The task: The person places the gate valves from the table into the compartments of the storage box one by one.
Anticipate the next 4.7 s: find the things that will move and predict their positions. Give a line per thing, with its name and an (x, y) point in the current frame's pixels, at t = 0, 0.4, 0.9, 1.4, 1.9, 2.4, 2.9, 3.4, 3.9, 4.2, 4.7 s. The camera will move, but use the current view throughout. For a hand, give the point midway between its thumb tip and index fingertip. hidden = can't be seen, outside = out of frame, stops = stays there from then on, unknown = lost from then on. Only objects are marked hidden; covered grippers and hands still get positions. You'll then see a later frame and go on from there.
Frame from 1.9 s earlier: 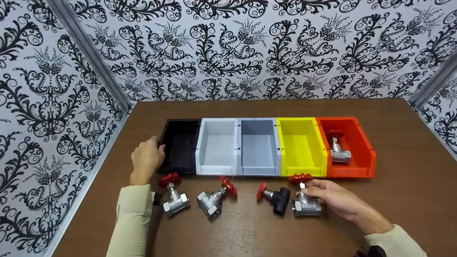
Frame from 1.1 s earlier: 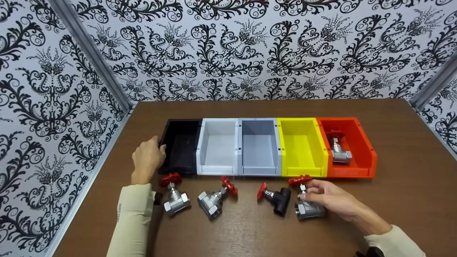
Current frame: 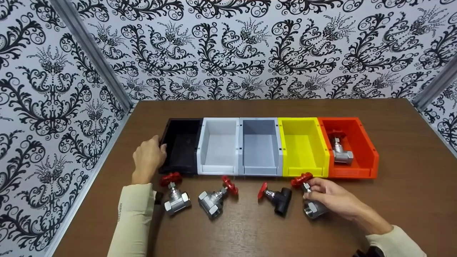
silver gate valve with red handwheel: (310, 198) (310, 198) (309, 197) (309, 198) (309, 197) (309, 198) (308, 198) (307, 198) (308, 186) (308, 179) (309, 172)
right hand: (305, 194) (305, 194) (305, 194) (305, 194) (305, 194) (305, 194) (304, 194) (302, 193) (304, 181) (305, 173) (306, 166)

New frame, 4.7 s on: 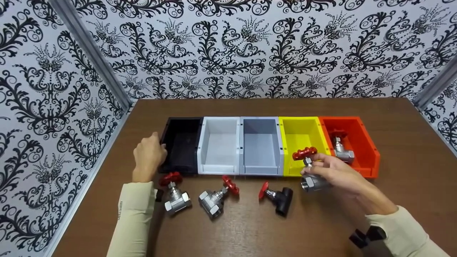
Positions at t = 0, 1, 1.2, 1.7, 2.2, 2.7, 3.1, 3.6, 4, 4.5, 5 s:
silver gate valve with red handwheel: (311, 171) (307, 162) (307, 161) (307, 158) (306, 156) (304, 154) (303, 151) (302, 151) (301, 149) stops
right hand: (307, 166) (305, 158) (304, 156) (305, 153) (303, 151) (302, 149) (301, 148) (299, 147) stops

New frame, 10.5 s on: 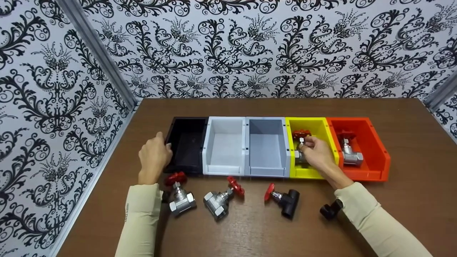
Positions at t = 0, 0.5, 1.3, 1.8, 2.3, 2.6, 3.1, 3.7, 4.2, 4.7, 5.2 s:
right hand: (305, 144) (304, 143) (300, 153) (292, 166) (288, 175) (287, 176) (287, 178) (287, 182) (285, 185) (284, 187) (282, 190)

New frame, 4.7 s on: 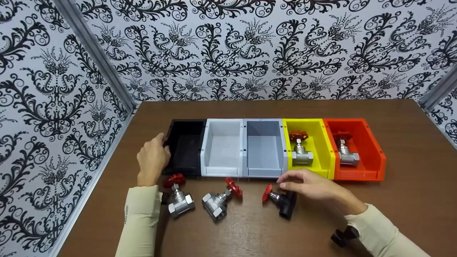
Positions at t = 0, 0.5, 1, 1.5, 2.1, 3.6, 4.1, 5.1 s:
right hand: (281, 187) (280, 190) (279, 193) (277, 195) (274, 201) (276, 198) (275, 194) (276, 190)

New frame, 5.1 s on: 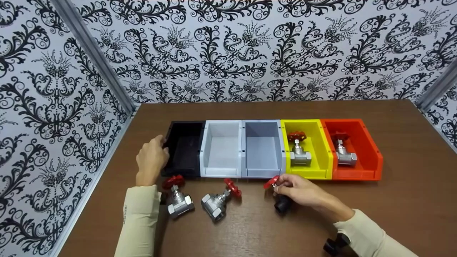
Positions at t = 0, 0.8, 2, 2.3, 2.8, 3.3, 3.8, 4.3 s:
black gate valve with red handwheel: (280, 195) (277, 194) (276, 182) (276, 179) (273, 171) (270, 166) (268, 163) (265, 161)
right hand: (275, 191) (270, 190) (272, 179) (272, 174) (273, 167) (272, 160) (267, 160) (264, 158)

